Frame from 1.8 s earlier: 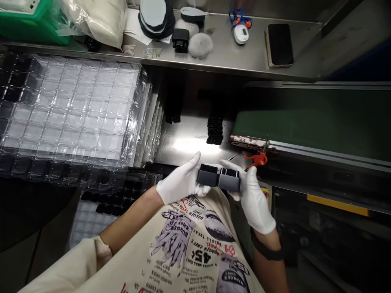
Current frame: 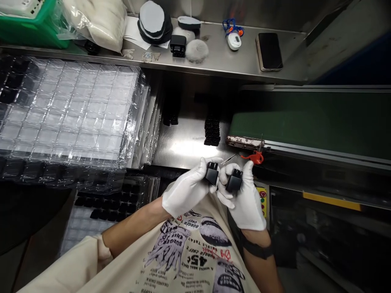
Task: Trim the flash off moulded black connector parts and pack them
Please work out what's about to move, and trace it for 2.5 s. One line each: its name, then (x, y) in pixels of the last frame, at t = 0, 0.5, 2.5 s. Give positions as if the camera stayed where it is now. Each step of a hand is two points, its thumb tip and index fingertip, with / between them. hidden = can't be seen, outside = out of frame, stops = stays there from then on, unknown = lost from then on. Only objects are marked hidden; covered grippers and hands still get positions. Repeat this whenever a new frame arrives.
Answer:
black moulded connector part: (211, 173) (215, 174) (203, 174)
right hand: (249, 158)/(229, 178) (247, 160)/(225, 172) (239, 167)/(226, 170)

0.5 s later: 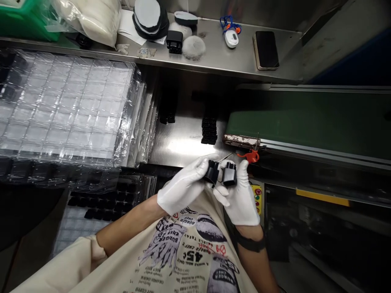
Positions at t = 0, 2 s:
black moulded connector part: (212, 173) (199, 172)
black moulded connector part: (229, 174) (232, 182)
left hand: (210, 160)/(224, 159) (203, 152)/(216, 163)
right hand: (243, 159)/(222, 170) (235, 165)/(222, 168)

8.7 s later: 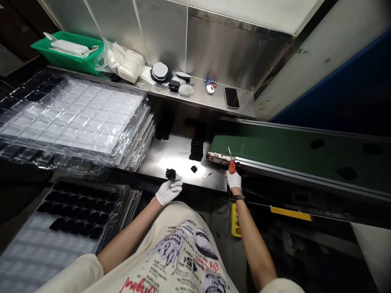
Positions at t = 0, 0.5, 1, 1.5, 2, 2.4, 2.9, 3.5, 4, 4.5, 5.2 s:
black moulded connector part: (171, 174) (187, 158) (196, 166) (188, 168) (156, 173) (185, 158) (190, 174) (188, 164) (188, 165) (188, 164) (191, 164)
red air blow gun: (232, 167) (221, 165) stops
left hand: (177, 178)/(173, 177) (187, 154)/(182, 161) (196, 162)/(192, 167) (185, 170)/(183, 172) (156, 165)/(160, 178) (184, 157)/(179, 164) (191, 167)/(186, 173) (184, 151)/(187, 159) (182, 145)/(186, 157) (183, 144)/(187, 155) (186, 144)/(190, 156)
right hand: (227, 170)/(228, 172) (211, 184)/(215, 192) (187, 172)/(201, 148) (230, 165)/(218, 159) (231, 166)/(216, 164) (216, 168)/(213, 164) (184, 178)/(187, 159) (182, 171)/(188, 158) (177, 174)/(186, 157) (178, 175)/(186, 155) (182, 174)/(187, 156)

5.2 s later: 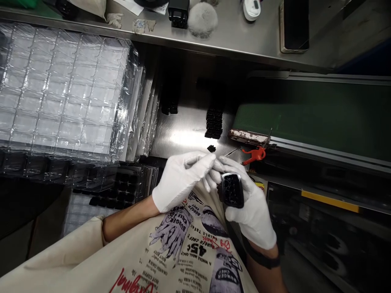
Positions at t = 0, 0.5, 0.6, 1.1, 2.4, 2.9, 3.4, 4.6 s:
black moulded connector part: (232, 190) (241, 180) (248, 180) (242, 172) hidden hidden hidden hidden
black moulded connector part: (211, 148) (211, 148) (211, 148) (211, 148) (211, 148) (211, 148) (211, 148) (200, 175)
red air blow gun: (257, 155) (257, 155) (257, 155) (257, 155) (257, 155) (257, 155) (257, 155) (270, 168)
left hand: (219, 153)/(225, 169) (233, 150)/(236, 164) (239, 146)/(239, 162) (230, 141)/(233, 156) unknown
right hand: (221, 218)/(219, 167) (224, 190)/(239, 162) (228, 189)/(246, 159) (227, 185)/(241, 151) unknown

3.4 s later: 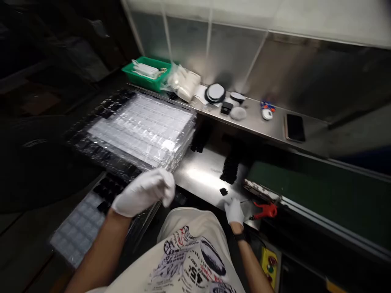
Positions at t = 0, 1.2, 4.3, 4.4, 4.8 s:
black moulded connector part: (224, 191) (209, 209) (200, 219) (198, 217) (195, 216)
red air blow gun: (268, 212) (283, 227) (229, 261) (227, 261) (225, 262)
left hand: (157, 166)/(163, 177) (214, 207)/(209, 209) (201, 219)/(201, 221) (199, 217)/(200, 221) (197, 217)/(198, 222)
right hand: (227, 202)/(230, 199) (261, 219)/(257, 219) (226, 269)/(231, 268) (225, 269)/(230, 268) (224, 266)/(227, 267)

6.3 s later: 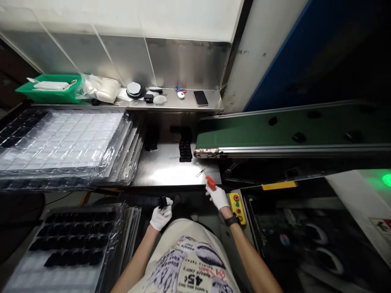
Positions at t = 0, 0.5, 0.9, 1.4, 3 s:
black moulded connector part: (162, 202) (177, 177) (184, 164) (167, 161) (132, 168)
red air blow gun: (211, 183) (212, 161) stops
left hand: (168, 202)/(164, 202) (177, 175)/(173, 179) (187, 166)/(186, 166) (165, 153)/(163, 158) (142, 150)/(148, 169)
right hand: (206, 188)/(207, 189) (207, 175)/(211, 174) (183, 168)/(184, 162) (157, 167)/(162, 153) (185, 138)/(184, 134)

